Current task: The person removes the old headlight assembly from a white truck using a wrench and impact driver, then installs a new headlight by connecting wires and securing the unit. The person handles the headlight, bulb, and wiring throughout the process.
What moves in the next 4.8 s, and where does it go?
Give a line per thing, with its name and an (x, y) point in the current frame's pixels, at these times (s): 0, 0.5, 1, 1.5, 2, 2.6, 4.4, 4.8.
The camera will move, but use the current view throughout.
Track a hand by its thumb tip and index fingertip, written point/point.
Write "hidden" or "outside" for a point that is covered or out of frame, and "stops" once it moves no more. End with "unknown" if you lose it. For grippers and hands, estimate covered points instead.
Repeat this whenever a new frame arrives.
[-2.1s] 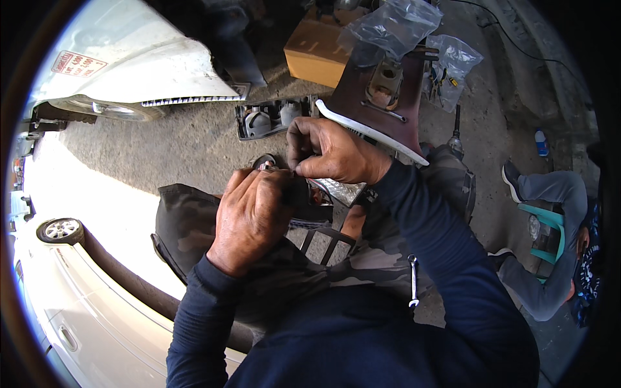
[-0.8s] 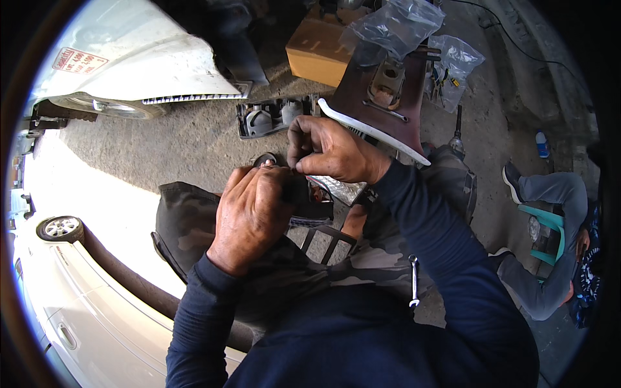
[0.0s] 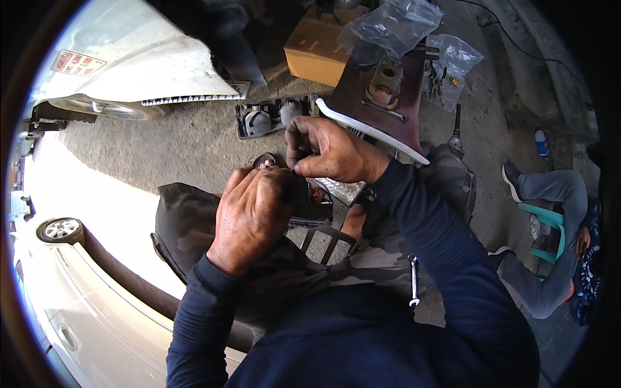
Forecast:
headlight assembly with black housing: (307, 200) (307, 198) (309, 206) (318, 229) (326, 233) (321, 221) (320, 222) (315, 216)
silver combination wrench: (414, 281) (414, 281) (414, 283) (434, 262) (350, 215) (338, 189) hidden (318, 147)
left hand: (284, 200)/(285, 179) (284, 198)/(285, 175) (292, 212)/(291, 172) (311, 236)/(297, 197) (315, 241)/(305, 184) (310, 231)/(299, 179) (304, 227)/(304, 189) (301, 220)/(294, 180)
right hand: (294, 171)/(288, 150) (290, 164)/(286, 144) (419, 297)/(440, 281) (427, 276)/(433, 268) (371, 231)/(368, 214) (355, 199)/(352, 188) (315, 187)/(321, 176) (283, 198)/(288, 172)

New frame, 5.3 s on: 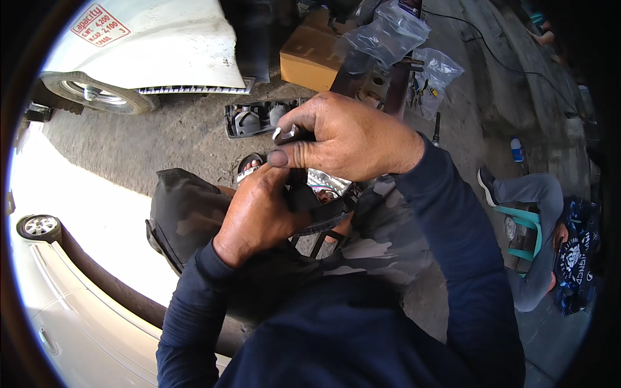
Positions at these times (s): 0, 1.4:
headlight assembly with black housing: (316, 206) (284, 207)
silver combination wrench: (285, 138) (376, 131)
left hand: (311, 213)/(304, 172) (226, 205)/(207, 154)
right hand: (269, 167)/(283, 148) (434, 175)/(435, 172)

